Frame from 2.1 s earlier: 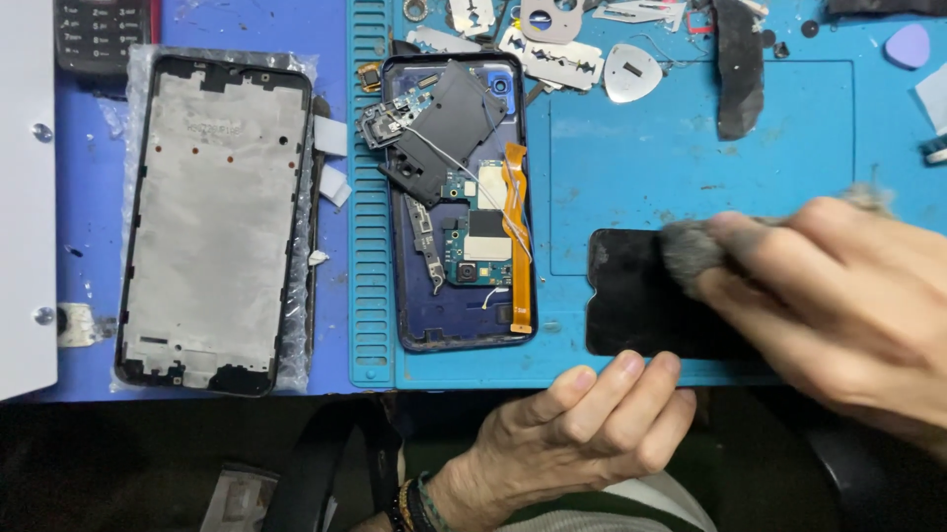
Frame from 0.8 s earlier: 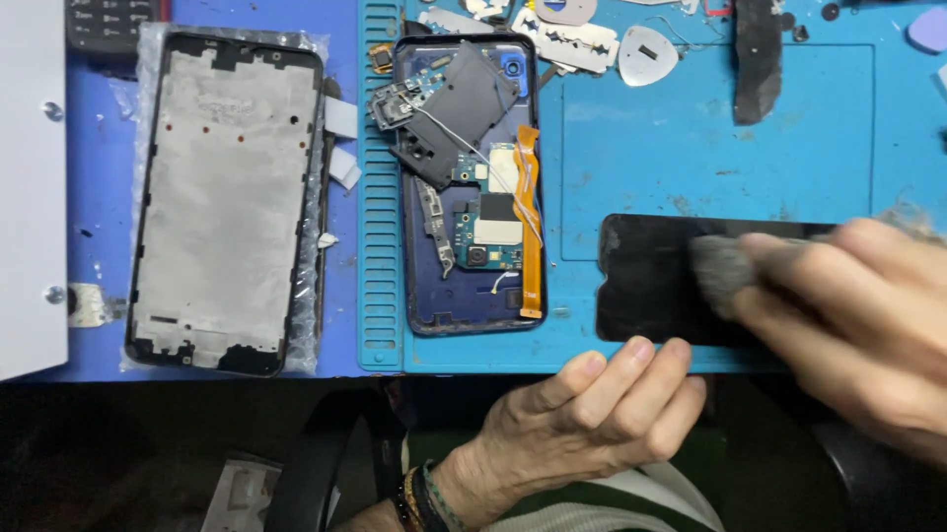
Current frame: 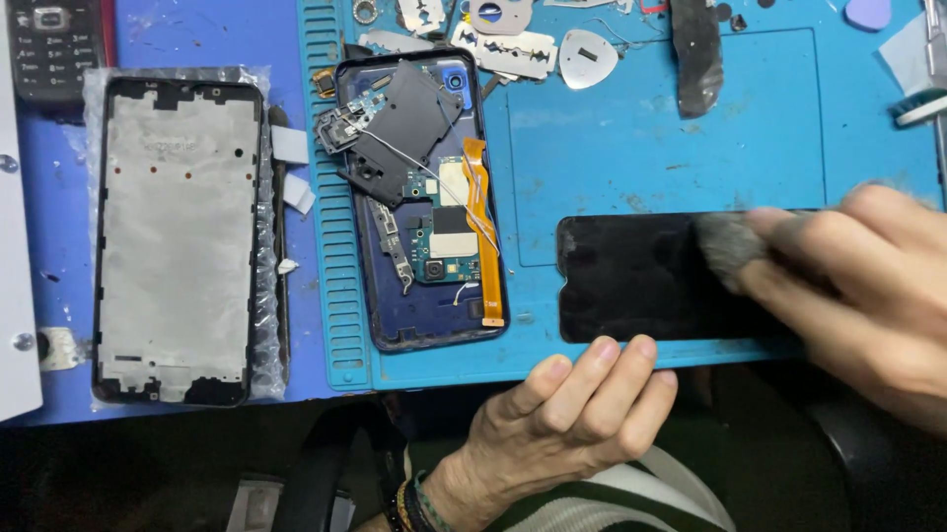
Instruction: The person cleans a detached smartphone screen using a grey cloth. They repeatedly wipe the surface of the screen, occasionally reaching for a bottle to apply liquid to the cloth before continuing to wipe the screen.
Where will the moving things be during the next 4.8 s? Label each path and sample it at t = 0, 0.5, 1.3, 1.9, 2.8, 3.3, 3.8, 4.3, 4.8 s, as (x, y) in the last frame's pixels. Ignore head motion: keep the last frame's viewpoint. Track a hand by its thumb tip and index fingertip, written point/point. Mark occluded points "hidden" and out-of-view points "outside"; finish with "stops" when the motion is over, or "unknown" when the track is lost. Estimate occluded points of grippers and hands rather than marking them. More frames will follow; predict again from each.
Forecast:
grey cloth: (731, 247) (760, 234) (744, 236) (824, 235) (765, 241) (755, 249) (757, 243) (749, 241) (761, 240)
left hand: (642, 362)/(668, 369) (646, 366)/(668, 373) (649, 366)/(669, 375) (653, 370)/(675, 376) (648, 379)/(666, 384) (656, 379)/(664, 379) (646, 371)/(663, 378) stops
right hand: (786, 305)/(743, 267) (796, 284)/(759, 244) (806, 288)/(769, 247) (881, 276)/(840, 255) (796, 280)/(783, 266) (795, 295)/(763, 279) (801, 275)/(774, 265) (791, 275)/(768, 263) (800, 268)/(779, 261)

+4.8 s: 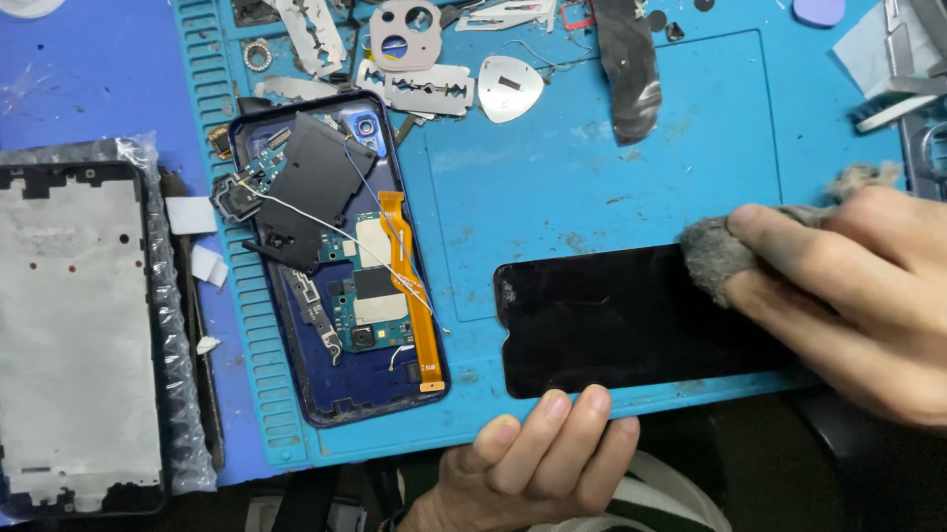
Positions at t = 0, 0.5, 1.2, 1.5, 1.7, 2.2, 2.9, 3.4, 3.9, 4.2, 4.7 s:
grey cloth: (719, 257) (712, 259) (707, 262) (695, 260) (722, 263) (714, 261) (710, 260) (720, 259) (725, 260) (754, 249) (747, 271)
right hand: (760, 286)/(738, 280) (757, 289)/(727, 284) (748, 298)/(720, 286) (750, 295)/(709, 287) (779, 298)/(740, 288) (770, 296)/(733, 290) (759, 297)/(732, 288) (773, 291)/(747, 288) (768, 303)/(753, 284) (777, 277)/(769, 265) (788, 302)/(766, 294)

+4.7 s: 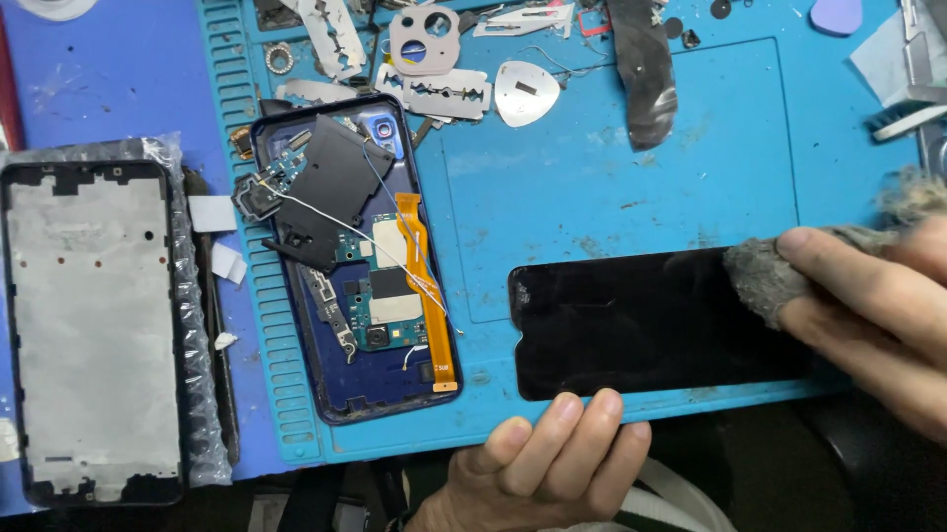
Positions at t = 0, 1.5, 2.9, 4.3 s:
grey cloth: (768, 278) (736, 275) (789, 281) (818, 280)
left hand: (632, 406)/(636, 423) (615, 408)/(634, 427) (633, 423)/(636, 436) (635, 436)/(639, 441)
right hand: (810, 310)/(788, 301) (801, 321)/(763, 288) (838, 313)/(815, 307) (845, 321)/(837, 293)

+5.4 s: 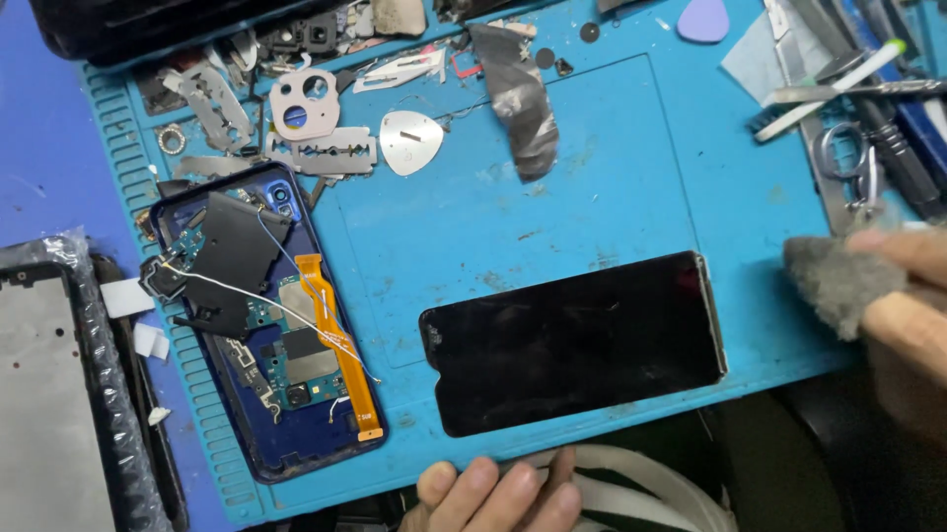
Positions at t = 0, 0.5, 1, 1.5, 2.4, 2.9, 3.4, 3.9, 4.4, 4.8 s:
grey cloth: (840, 279) (796, 310) (790, 329) (776, 333) (781, 482) outside outside outside outside outside
black smartphone screen: (574, 344) (580, 366) (581, 352) (573, 359) outside stops
left hand: (575, 454)/(576, 489) (725, 430)/(694, 315) (681, 381)/(710, 322) (673, 357)/(683, 329) outside outside outside outside outside outside
right hand: (856, 304)/(851, 241) (781, 349)/(802, 332) (769, 359)/(770, 335) (755, 404)/(752, 355) outside outside outside outside outside outside

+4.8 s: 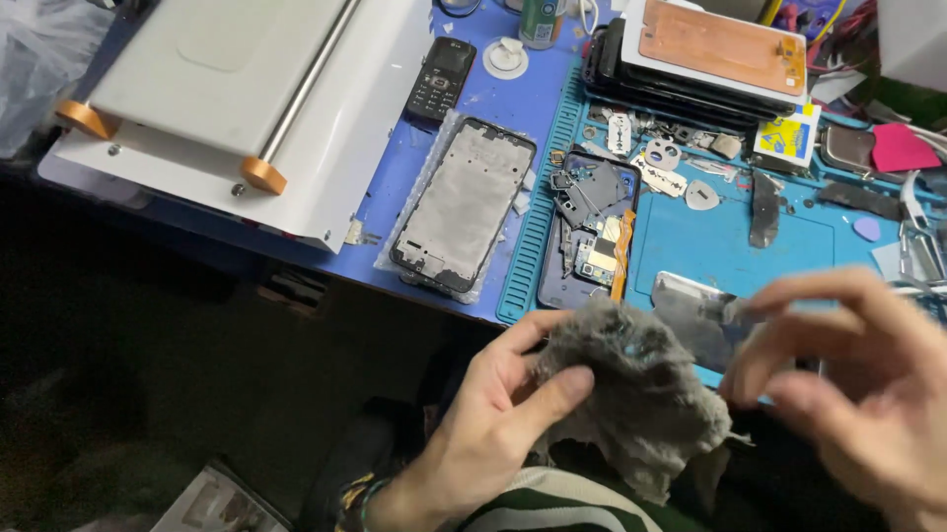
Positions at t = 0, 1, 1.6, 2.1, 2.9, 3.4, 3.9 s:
grey cloth: (636, 392) (504, 415) (484, 432) (490, 422) (523, 417) (529, 437) (770, 478)
clear spray bottle: (459, 4) (603, 118) (581, 526) outside outside outside hidden
left hand: (588, 386)/(599, 330) (474, 396)/(472, 392) (447, 403)/(443, 422) (454, 404)/(457, 402) (493, 418)/(487, 408) (536, 425)/(519, 405) (751, 378)/(762, 389)
right hand: (733, 368)/(741, 286) (650, 144)/(656, 79) (586, 446)/(560, 478) outside outside outside (799, 444)/(791, 425)

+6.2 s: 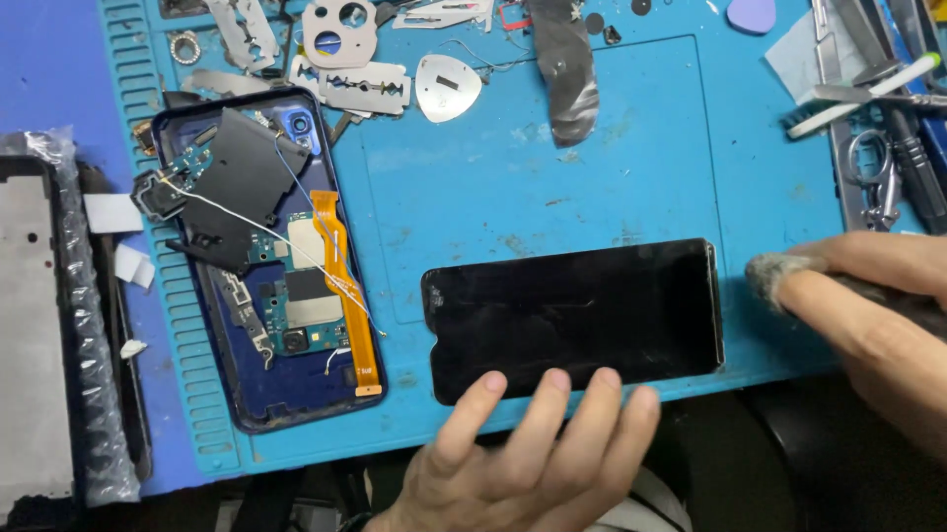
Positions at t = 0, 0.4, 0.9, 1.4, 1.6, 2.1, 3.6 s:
grey cloth: (784, 281) (756, 267) (724, 317) (724, 246) (692, 252) (648, 248) (666, 244)
left hand: (630, 419)/(641, 396) (648, 377)/(652, 322) (648, 376)/(615, 243) (682, 403)/(709, 376) (690, 394)/(710, 374) (680, 372)/(700, 347) (683, 375)/(703, 348)
right hand: (794, 323)/(753, 285) (772, 306)/(750, 273) (765, 355)/(726, 314) (764, 279)/(723, 254) (762, 305)/(689, 259) (719, 298)/(663, 263) (737, 293)/(681, 249)

